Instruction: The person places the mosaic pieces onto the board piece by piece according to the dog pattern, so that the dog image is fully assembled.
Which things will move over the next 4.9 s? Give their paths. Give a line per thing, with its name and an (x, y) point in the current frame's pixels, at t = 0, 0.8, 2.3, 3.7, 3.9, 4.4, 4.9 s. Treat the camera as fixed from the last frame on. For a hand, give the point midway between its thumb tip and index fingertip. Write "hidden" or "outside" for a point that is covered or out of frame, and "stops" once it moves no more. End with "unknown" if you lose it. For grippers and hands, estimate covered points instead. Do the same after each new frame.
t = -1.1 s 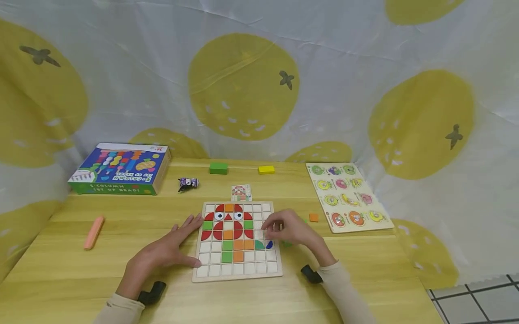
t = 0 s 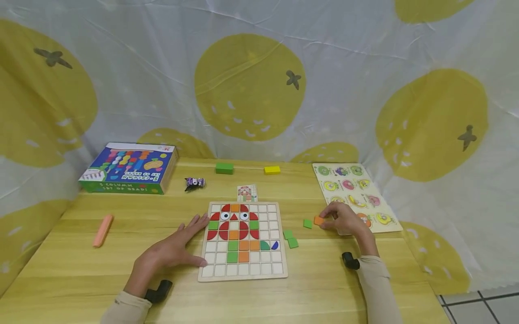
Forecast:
orange square mosaic tile: (319, 221) (318, 217) (255, 254) stops
right hand: (317, 223) (316, 216) (253, 252) (302, 222) stops

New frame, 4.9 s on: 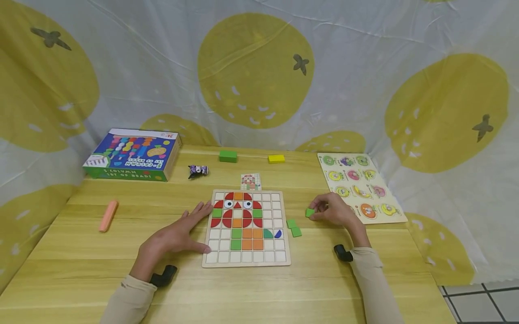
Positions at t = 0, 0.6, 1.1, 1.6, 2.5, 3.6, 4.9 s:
green square mosaic tile: (310, 212) (294, 217) (276, 234) (269, 243) stops
green square mosaic tile: (291, 223) (291, 223) (291, 223) (291, 223) (291, 223) (293, 224) (245, 248)
right hand: (305, 215) (293, 216) (273, 231) (265, 241) (283, 228) (288, 226) (243, 245)

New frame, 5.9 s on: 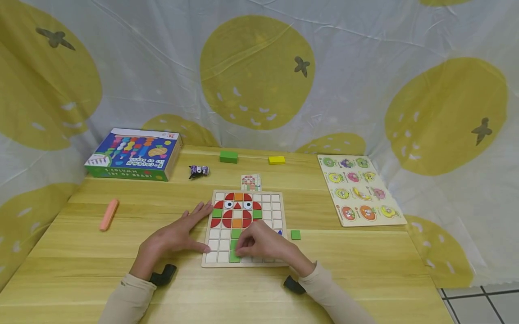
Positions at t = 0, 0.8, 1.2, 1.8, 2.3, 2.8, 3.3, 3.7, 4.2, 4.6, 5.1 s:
green square mosaic tile: (295, 235) (295, 235) (295, 235) (296, 234) (297, 234) (292, 240) (273, 253) (269, 256) stops
right hand: (231, 257) (275, 235) (290, 233) (292, 236) (293, 234) (286, 236) (269, 250) (266, 255) (267, 257) (258, 243) unknown

